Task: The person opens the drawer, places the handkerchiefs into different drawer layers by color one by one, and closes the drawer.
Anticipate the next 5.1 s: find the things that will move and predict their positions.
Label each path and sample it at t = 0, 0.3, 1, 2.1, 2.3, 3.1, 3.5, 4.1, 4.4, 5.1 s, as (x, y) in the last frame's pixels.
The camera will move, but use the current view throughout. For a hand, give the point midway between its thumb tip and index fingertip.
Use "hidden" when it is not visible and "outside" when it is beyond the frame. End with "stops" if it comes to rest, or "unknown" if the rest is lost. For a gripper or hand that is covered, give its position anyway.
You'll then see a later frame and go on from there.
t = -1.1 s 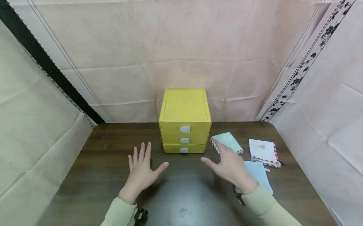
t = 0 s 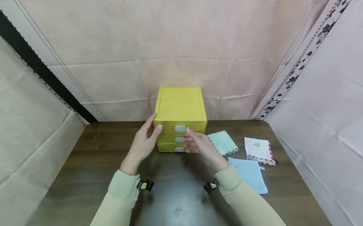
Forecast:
yellow drawer with white handle: (180, 127) (180, 127) (183, 128) (186, 127) (187, 132) (190, 141) (186, 140) stops
right hand: (184, 133) (184, 131) (183, 131) (183, 131) (184, 134) (186, 152) (191, 153) (217, 151) (224, 139) (226, 139)

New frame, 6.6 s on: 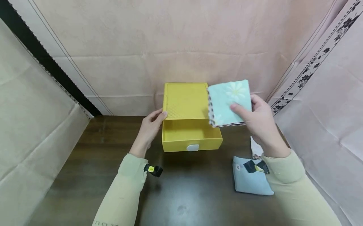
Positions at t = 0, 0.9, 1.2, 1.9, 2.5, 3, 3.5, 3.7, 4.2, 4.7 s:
yellow drawer with white handle: (192, 137) (192, 137) (192, 137) (192, 137) (192, 137) (192, 137) (192, 137) (195, 145) (193, 142) (191, 129)
mint green handkerchief with checked trim: (230, 104) (184, 122) (183, 126) (185, 131) (187, 131) (187, 130) (187, 130) (187, 130) (187, 130) hidden
right hand: (231, 103) (192, 122) (196, 130) (197, 129) (196, 127) (203, 132) (194, 155) (193, 155) (191, 150) (189, 134)

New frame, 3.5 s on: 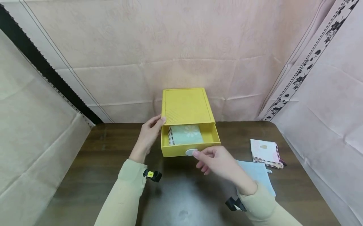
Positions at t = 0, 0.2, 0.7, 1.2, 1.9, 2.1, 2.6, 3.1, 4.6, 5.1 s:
yellow drawer with white handle: (191, 147) (191, 146) (190, 144) (189, 132) (189, 129) stops
yellow drawer with white handle: hidden hidden hidden (186, 141) (186, 141) (186, 141) (186, 141) (187, 141) (188, 146) (189, 150)
right hand: (193, 157) (192, 157) (190, 153) (188, 137) (187, 134) (186, 136) (188, 144) (185, 143) (188, 152) (189, 160)

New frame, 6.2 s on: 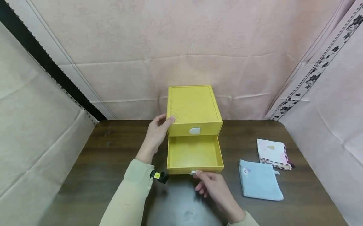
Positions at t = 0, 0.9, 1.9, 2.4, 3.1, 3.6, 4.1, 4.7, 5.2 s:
yellow drawer with white handle: (195, 157) (200, 168) stops
white and pink handkerchief with checked trim: (273, 154) (273, 154) (273, 154) (272, 153) (271, 152) (272, 152) (278, 143) (261, 135) (220, 140)
right hand: (194, 175) (244, 163) (281, 151) (281, 156) (281, 153) (277, 152) (279, 141) (260, 132) (221, 137)

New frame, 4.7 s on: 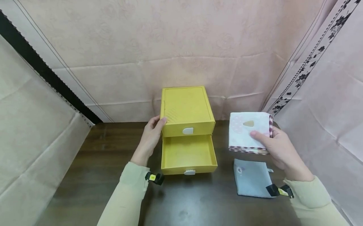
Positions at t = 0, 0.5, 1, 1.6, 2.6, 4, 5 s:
yellow drawer with white handle: (189, 156) (189, 156) (189, 156) (189, 156) (189, 156) (189, 156) (189, 166)
white and pink handkerchief with checked trim: (250, 132) (209, 138) (183, 142) (180, 149) (182, 154) (182, 145) (182, 145)
right hand: (251, 131) (213, 136) (187, 140) (184, 147) (192, 148) (191, 169) (191, 178)

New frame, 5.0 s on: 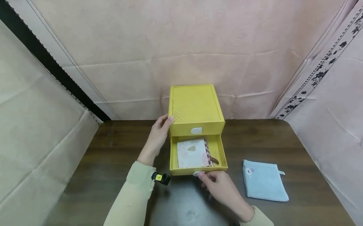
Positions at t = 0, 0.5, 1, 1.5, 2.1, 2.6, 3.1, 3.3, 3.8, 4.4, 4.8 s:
yellow drawer with white handle: (199, 169) (198, 168) (197, 160) (196, 147) (194, 140) stops
right hand: (199, 180) (198, 176) (198, 167) (195, 153) (192, 144) (192, 144) (192, 144) (192, 146) (195, 151) (193, 154) (192, 154)

